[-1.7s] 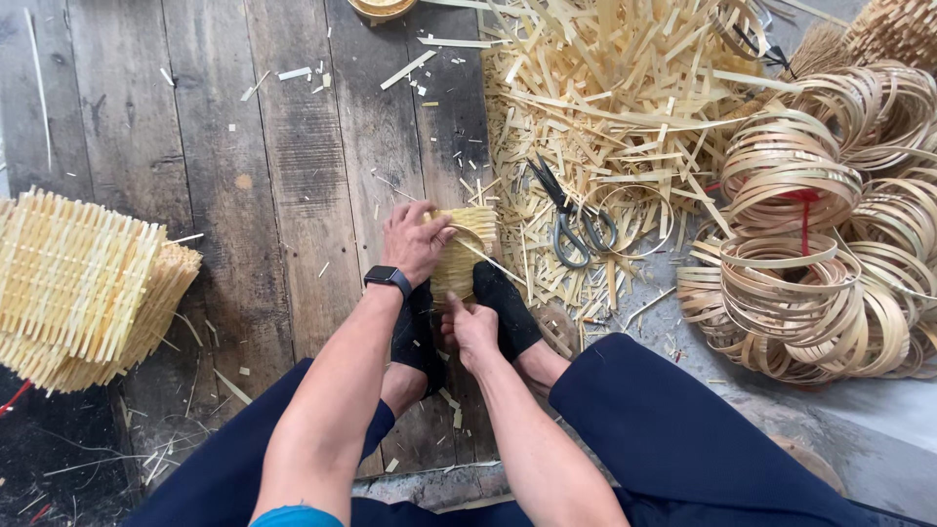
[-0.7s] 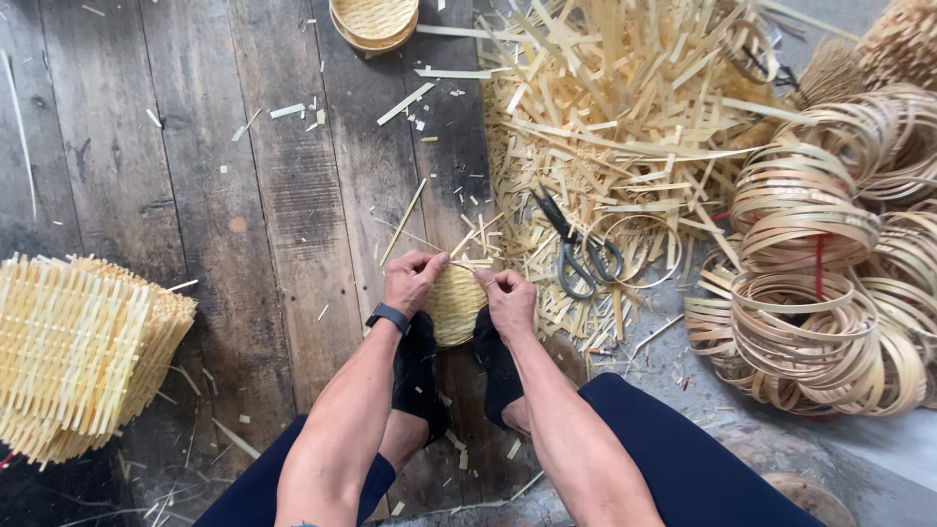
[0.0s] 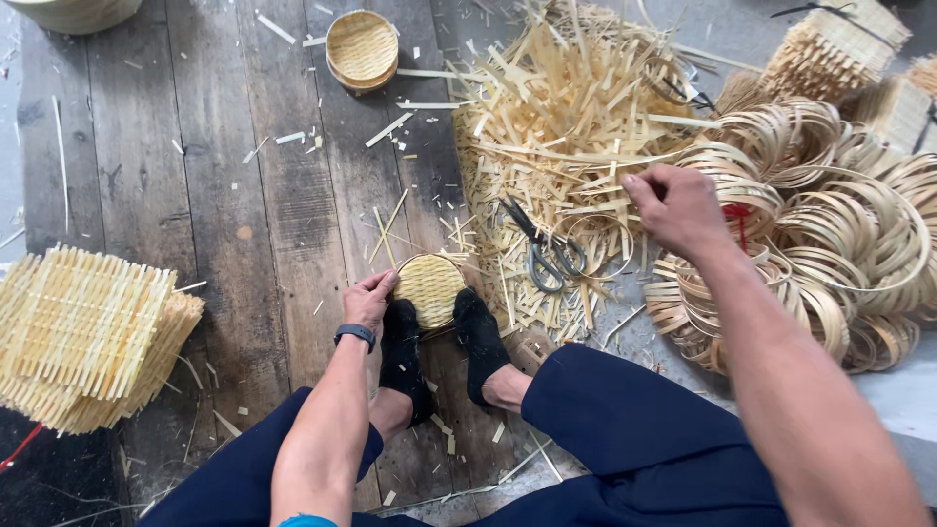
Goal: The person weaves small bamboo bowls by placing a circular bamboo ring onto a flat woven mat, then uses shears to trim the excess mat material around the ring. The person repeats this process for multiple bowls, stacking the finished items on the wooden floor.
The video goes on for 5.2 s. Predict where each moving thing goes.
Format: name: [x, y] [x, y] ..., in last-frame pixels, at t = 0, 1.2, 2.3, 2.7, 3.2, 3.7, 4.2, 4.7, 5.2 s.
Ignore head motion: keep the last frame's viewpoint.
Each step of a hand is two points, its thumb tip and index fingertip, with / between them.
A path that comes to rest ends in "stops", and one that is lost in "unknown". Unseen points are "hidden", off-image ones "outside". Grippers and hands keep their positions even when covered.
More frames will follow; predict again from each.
metal shears: [542, 246] [542, 246] [533, 257] [516, 281] [513, 273] [505, 266] [508, 266] [518, 266] [510, 269]
round wooden mold with handle: hidden [428, 282] [441, 267] [440, 264] [450, 265] [457, 268] [455, 266] [457, 268] [461, 271]
small woven bamboo bowl: [430, 290] [424, 267] [433, 254] [434, 250] [442, 252] [452, 254] stops
left hand: [399, 263]/[397, 258] [434, 303]/[410, 265] [439, 293]/[439, 248] [464, 288]/[435, 261] [470, 290]/[450, 257] [465, 300]/[462, 264] [468, 294]/[453, 254] [461, 296]/[438, 256] [454, 301]/[458, 259]
right hand: [627, 184]/[632, 197] [592, 279]/[607, 259] [531, 285]/[533, 269] [516, 301]/[538, 287] [522, 281]/[536, 272] [520, 278]/[535, 268] [521, 279]/[537, 267] [526, 282]/[547, 270] [521, 285]/[539, 274]

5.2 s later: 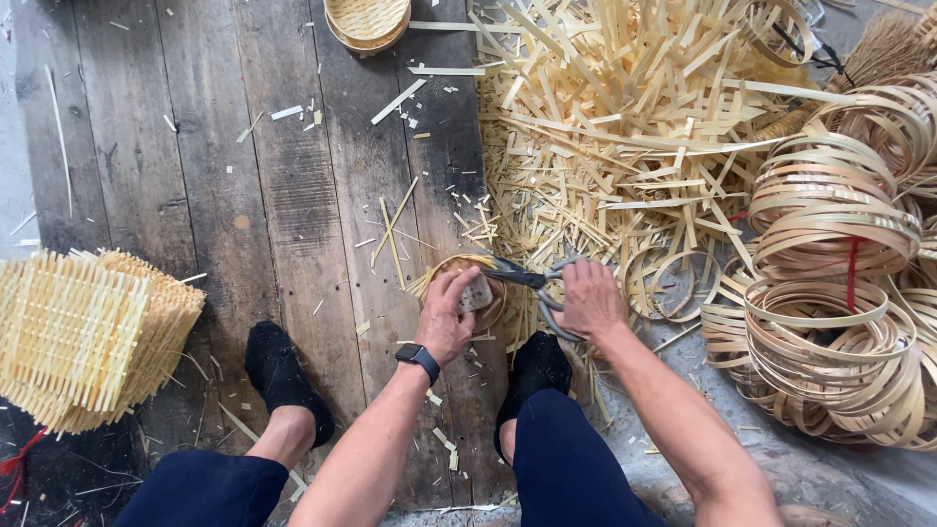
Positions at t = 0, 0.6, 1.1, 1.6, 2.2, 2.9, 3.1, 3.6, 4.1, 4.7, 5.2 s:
metal shears: [536, 281] [527, 279] [528, 277] [539, 279] [535, 277] [575, 241] stops
round wooden mold with handle: [471, 293] [467, 292] [468, 291] [465, 287] [461, 289] [462, 291] [466, 304] [466, 304] [469, 299] [464, 305] [492, 312]
small woven bamboo bowl: [466, 265] [461, 265] [461, 262] [458, 260] [455, 261] [462, 266] [464, 273] [474, 285] [469, 293] [464, 303] [472, 299]
left hand: [467, 314]/[473, 269] [486, 309]/[449, 266] [488, 310]/[450, 265] [489, 309]/[457, 255] [482, 309]/[454, 264] [472, 302]/[453, 258] [449, 257]/[435, 250] [462, 264]/[462, 258] [431, 287]/[440, 289] [437, 310]/[448, 308] [478, 297]/[467, 278]
right hand: [549, 294]/[572, 283] [553, 287]/[564, 279] [555, 283]/[565, 278] [563, 281]/[577, 279] [551, 289]/[577, 280] [577, 275]/[609, 259] [545, 284]/[566, 264] [495, 293]/[498, 292] [503, 304]/[501, 307] [492, 309]/[496, 312] [477, 310]/[488, 302]

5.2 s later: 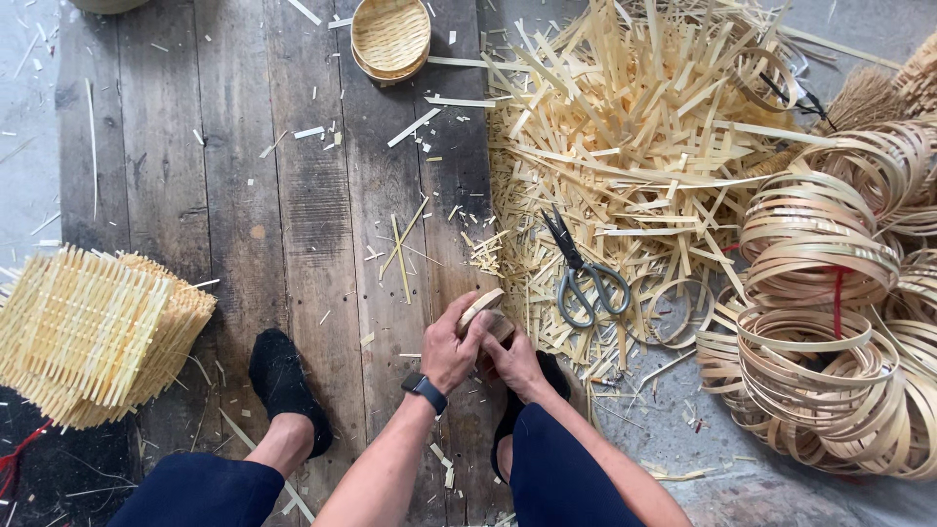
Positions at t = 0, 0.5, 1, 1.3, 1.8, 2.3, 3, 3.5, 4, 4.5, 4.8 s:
round wooden mold with handle: [495, 328] [501, 329] [505, 328] [468, 321] [428, 320] [427, 315] hidden hidden hidden hidden hidden
small woven bamboo bowl: [479, 312] [448, 320] outside stops
woven bamboo mat: [85, 325] [85, 325] [85, 325] [85, 325] [69, 315] outside [447, 322] [438, 321] [422, 327] [430, 318] [430, 318]
bamboo ring: [679, 312] [679, 312] [679, 312] [679, 312] [679, 312] [679, 312] [679, 312] [679, 312] [679, 312] [592, 289] [511, 342]
left hand: [482, 315]/[471, 297] [432, 277]/[434, 285] [443, 244]/[446, 258] [455, 303]/[451, 294] [180, 309]/[104, 278] [29, 265]/[14, 246] [416, 333]/[384, 311] [406, 334]/[398, 327] [388, 345]/[348, 324] [458, 349]/[455, 316] [497, 357]/[498, 334]
right hand: [480, 328]/[489, 322] [506, 326]/[501, 322] [521, 324]/[510, 320] [516, 297]/[493, 302] [472, 315]/[464, 313] [487, 308]/[480, 302] [476, 317]/[478, 303] [473, 316]/[484, 294] [624, 339]/[659, 327] [599, 328]/[589, 310] [547, 379]/[527, 345]

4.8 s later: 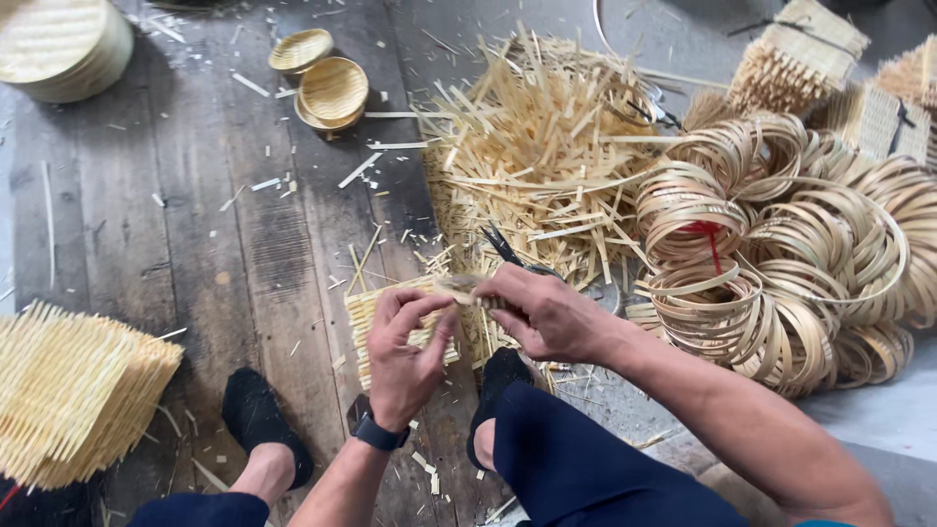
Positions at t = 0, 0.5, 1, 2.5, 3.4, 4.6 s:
bamboo ring: [457, 287] [424, 386] [423, 397] [388, 353] [400, 326] [400, 330]
left hand: [450, 310]/[448, 292] [366, 287]/[406, 310] [351, 300]/[388, 351] [344, 310]/[343, 328] [361, 328]/[358, 328] [369, 329]/[363, 324]
right hand: [491, 317]/[470, 292] [400, 349]/[385, 334] [386, 351]/[379, 341] [415, 290]/[420, 324] [435, 311]/[438, 304] [430, 312]/[435, 307]

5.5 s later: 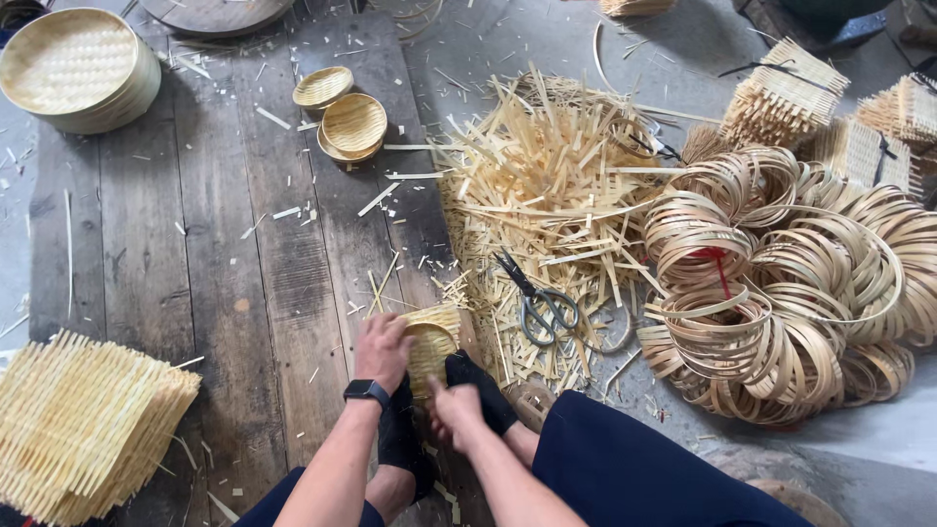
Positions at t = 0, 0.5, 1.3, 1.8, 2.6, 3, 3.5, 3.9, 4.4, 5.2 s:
metal shears: [536, 300] [536, 300] [536, 300] [536, 300] [536, 300] [536, 300] [536, 300] [524, 294] [521, 332] [488, 346]
round wooden mold with handle: hidden hidden hidden hidden hidden hidden [425, 307] [418, 347] [425, 342] [424, 341]
woven bamboo mat: [429, 348] [430, 350] [433, 351] [427, 354] [415, 354] [418, 350] [443, 322] [418, 317] stops
bamboo ring: [426, 356] [428, 358] [427, 362] [425, 365] [418, 362] [421, 356] [440, 324] hidden hidden hidden
bamboo ring: [605, 325] [605, 325] [605, 325] [605, 325] [605, 325] [605, 325] [601, 325] [597, 318] [593, 309] [593, 309]
left hand: [415, 335]/[407, 317] [427, 312]/[427, 306] [423, 317]/[422, 313] [421, 317]/[417, 316] [384, 342]/[377, 342] [388, 344]/[387, 340] [422, 351]/[418, 337] [421, 378]/[396, 345] [429, 363]/[424, 322] [443, 361]/[419, 329]
right hand: [430, 368]/[436, 397] [421, 380]/[423, 391] [428, 386]/[424, 389] [437, 332]/[448, 344] [380, 324]/[394, 323] [417, 291]/[420, 293] [579, 302]/[588, 305] [535, 326]/[548, 294] [519, 355]/[527, 349] [470, 357]/[482, 366]

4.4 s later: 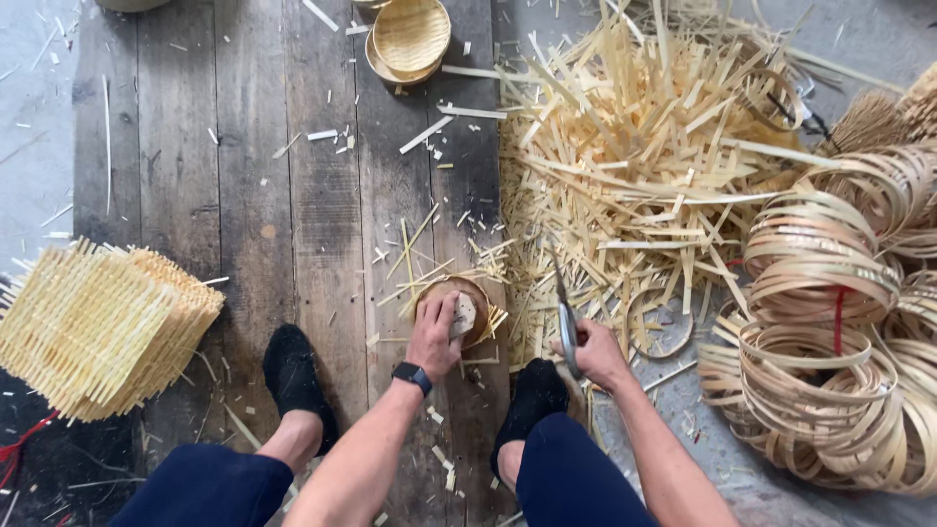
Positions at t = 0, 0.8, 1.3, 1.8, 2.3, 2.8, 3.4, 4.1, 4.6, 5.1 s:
metal shears: [565, 322] [522, 339] [543, 335] [548, 332] [549, 329] [531, 314] [541, 312] stops
round wooden mold with handle: [455, 312] [455, 310] [458, 311] [464, 316] stops
woven bamboo mat: [452, 287] [453, 282] [459, 284] [472, 292] stops
left hand: [456, 332]/[459, 290] [471, 335]/[451, 296] [457, 302]/[418, 271] [458, 288]/[450, 280] [461, 279]/[456, 267] [487, 328]/[450, 287] [483, 326]/[436, 291] [480, 333]/[466, 290] [464, 337]/[480, 294] [495, 329]/[455, 293]
right hand: [557, 346]/[568, 339] [499, 345]/[512, 355] [531, 352]/[550, 357] [534, 348]/[546, 356] [537, 351]/[556, 353] [537, 334]/[568, 316] [562, 321]/[572, 316] [557, 327]/[582, 317] stops

